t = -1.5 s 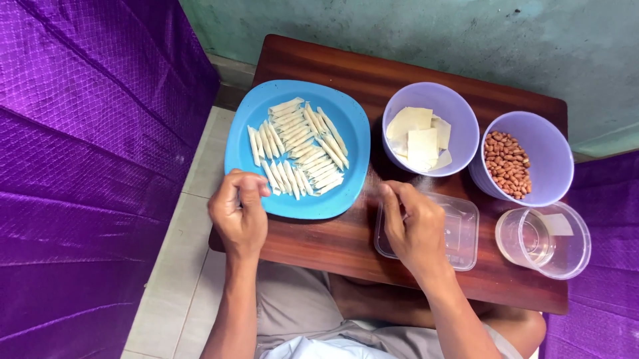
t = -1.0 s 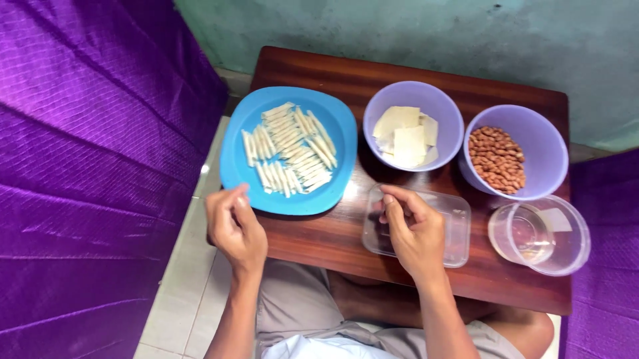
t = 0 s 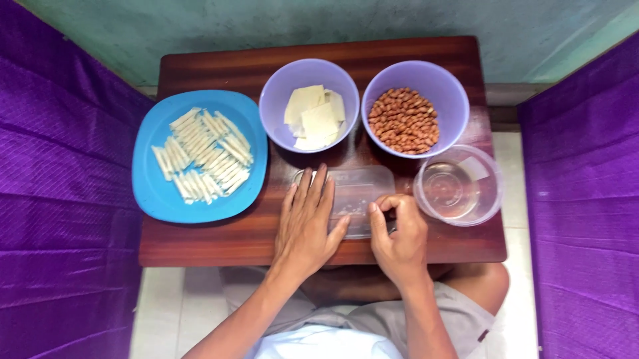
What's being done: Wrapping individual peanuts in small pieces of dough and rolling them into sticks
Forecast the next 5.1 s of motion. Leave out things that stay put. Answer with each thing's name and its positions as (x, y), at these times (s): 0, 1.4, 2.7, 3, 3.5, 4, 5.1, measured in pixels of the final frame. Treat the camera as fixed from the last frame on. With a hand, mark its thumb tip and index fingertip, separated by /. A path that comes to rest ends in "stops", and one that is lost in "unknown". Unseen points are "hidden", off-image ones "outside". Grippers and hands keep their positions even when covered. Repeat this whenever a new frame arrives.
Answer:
thin pale dough wrapper: (318, 121) (318, 121) (318, 121) (318, 121) (335, 116) (324, 109) (324, 118)
left hand: (346, 218)/(330, 180) (341, 211)/(339, 180) (328, 253)/(347, 192) (318, 122)/(318, 137) (322, 122)/(324, 106) (311, 109)/(313, 103) (314, 141)/(316, 138)
right hand: (372, 204)/(381, 214) (352, 222)/(346, 198) (382, 186)/(379, 138) (373, 127)/(369, 119) (364, 135)/(368, 118) (367, 115)/(364, 102) (343, 122)/(342, 83)

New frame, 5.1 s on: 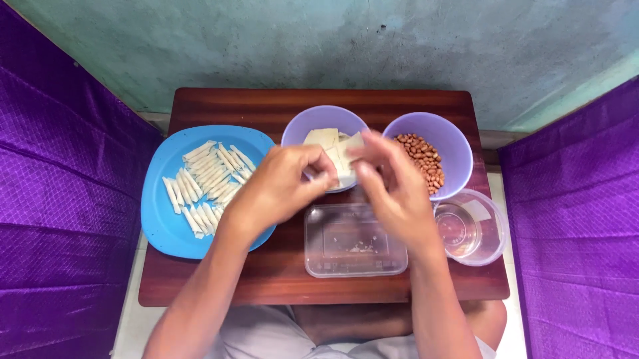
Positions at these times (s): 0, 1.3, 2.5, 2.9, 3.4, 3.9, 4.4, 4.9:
thin pale dough wrapper: (339, 163) (352, 239) (358, 243) (358, 243) (358, 243) (357, 243) (349, 232) (343, 229)
left hand: (328, 184)/(330, 181) (346, 246)/(344, 233) (394, 161)/(393, 166) (397, 162)/(396, 167) (371, 235)/(359, 237) (361, 265)/(358, 256) (348, 259)/(346, 256) (343, 256)/(340, 255)
right hand: (359, 168)/(360, 132) (366, 240)/(359, 224) (439, 163)/(429, 152) (437, 169)/(426, 157) (407, 236)/(393, 218) (374, 249)/(370, 238) (360, 248)/(355, 240) (350, 247)/(350, 229)

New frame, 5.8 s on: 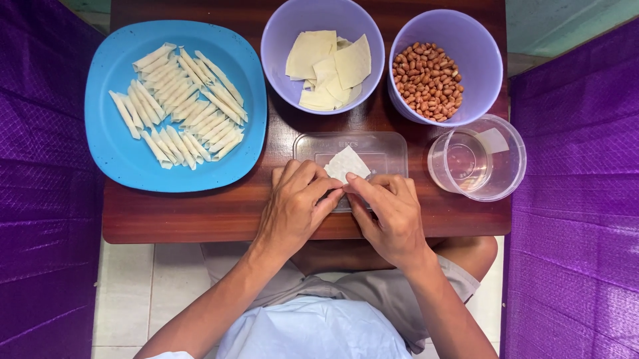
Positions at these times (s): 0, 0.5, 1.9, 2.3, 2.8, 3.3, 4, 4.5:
left hand: (341, 193)/(338, 190) (341, 194)/(341, 186) (351, 191)/(346, 190) (351, 193)/(345, 188) (352, 197)/(346, 188) (352, 191)/(345, 187) stops
right hand: (352, 193)/(346, 173) (351, 186)/(350, 159) (359, 189)/(359, 161) (360, 187)/(361, 158) (360, 188)/(362, 159) (361, 188)/(365, 161) (362, 183)/(368, 154) (360, 187)/(364, 158)

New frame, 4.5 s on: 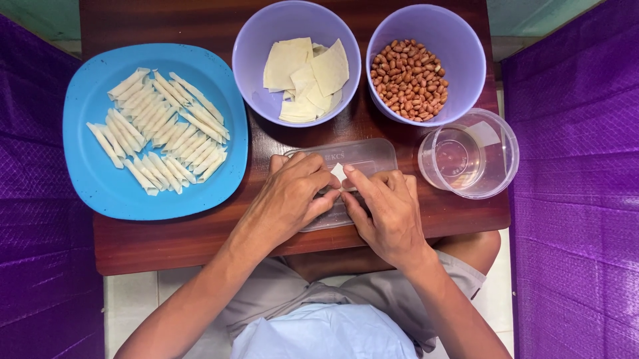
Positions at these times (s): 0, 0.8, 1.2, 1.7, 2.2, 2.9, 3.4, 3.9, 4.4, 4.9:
thin pale dough wrapper: (338, 174) (339, 171) (338, 172) (338, 173) (331, 178) (328, 191) (368, 198) (420, 189) (422, 188) (416, 187)
left hand: (339, 195)/(331, 191) (338, 190)/(333, 185) (337, 189)/(332, 185) (336, 187)/(330, 181) (319, 185)/(317, 177) (338, 201)/(350, 205) (372, 207)/(374, 211) (428, 193)/(423, 205) (427, 193)/(424, 205) (422, 191)/(419, 206)
right hand: (344, 191)/(344, 162) (345, 183)/(345, 152) (346, 180)/(347, 150) (343, 180)/(341, 149) (342, 179)/(337, 148) (340, 196)/(359, 174) (465, 192)/(495, 169) (509, 172)/(471, 167) (502, 170)/(468, 173) (455, 198)/(452, 188)

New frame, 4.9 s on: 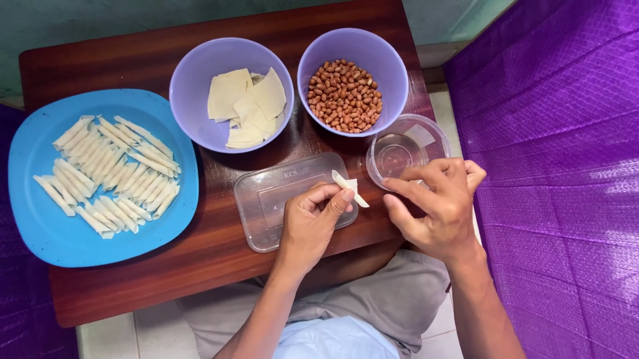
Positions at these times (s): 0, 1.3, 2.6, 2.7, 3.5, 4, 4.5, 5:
thin pale dough wrapper: (349, 188) (352, 204) (105, 213) (89, 187) hidden hidden hidden hidden
left hand: (354, 192)/(357, 206) (356, 206)/(358, 217) (52, 246)/(51, 249) outside outside outside (49, 188)/(30, 164) (238, 114)/(238, 110)
right hand: (382, 192)/(381, 184) (385, 209)/(367, 199) (111, 204)/(98, 157) (91, 188)/(74, 138) (33, 214)/outside (47, 209)/(47, 188) (249, 125)/(230, 112) (269, 122)/(253, 105)

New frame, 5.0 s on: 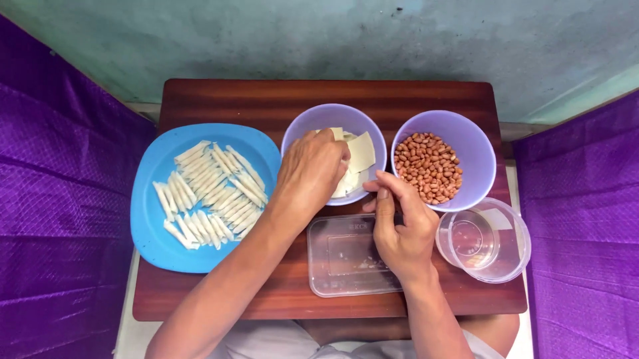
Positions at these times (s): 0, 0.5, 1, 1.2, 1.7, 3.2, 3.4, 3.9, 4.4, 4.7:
square dough piece: (361, 152) (365, 162) (336, 137) (339, 120) (345, 132) (345, 136) (343, 142) (341, 133) stops
left hand: (342, 164)/(342, 160) (360, 155)/(349, 155) (323, 138)/(323, 109) (337, 137)/(333, 111) (330, 125)/(332, 111) (334, 148)/(338, 139) (331, 143)/(336, 137) (338, 155)/(342, 148) stops
right hand: (385, 187)/(376, 171) (388, 190)/(381, 171) (381, 168)/(377, 147) (345, 136)/(353, 102) (369, 139)/(379, 100) (357, 143)/(384, 99) (358, 146)/(379, 104) (352, 146)/(370, 108) (350, 147)/(365, 115) (350, 146)/(361, 119)

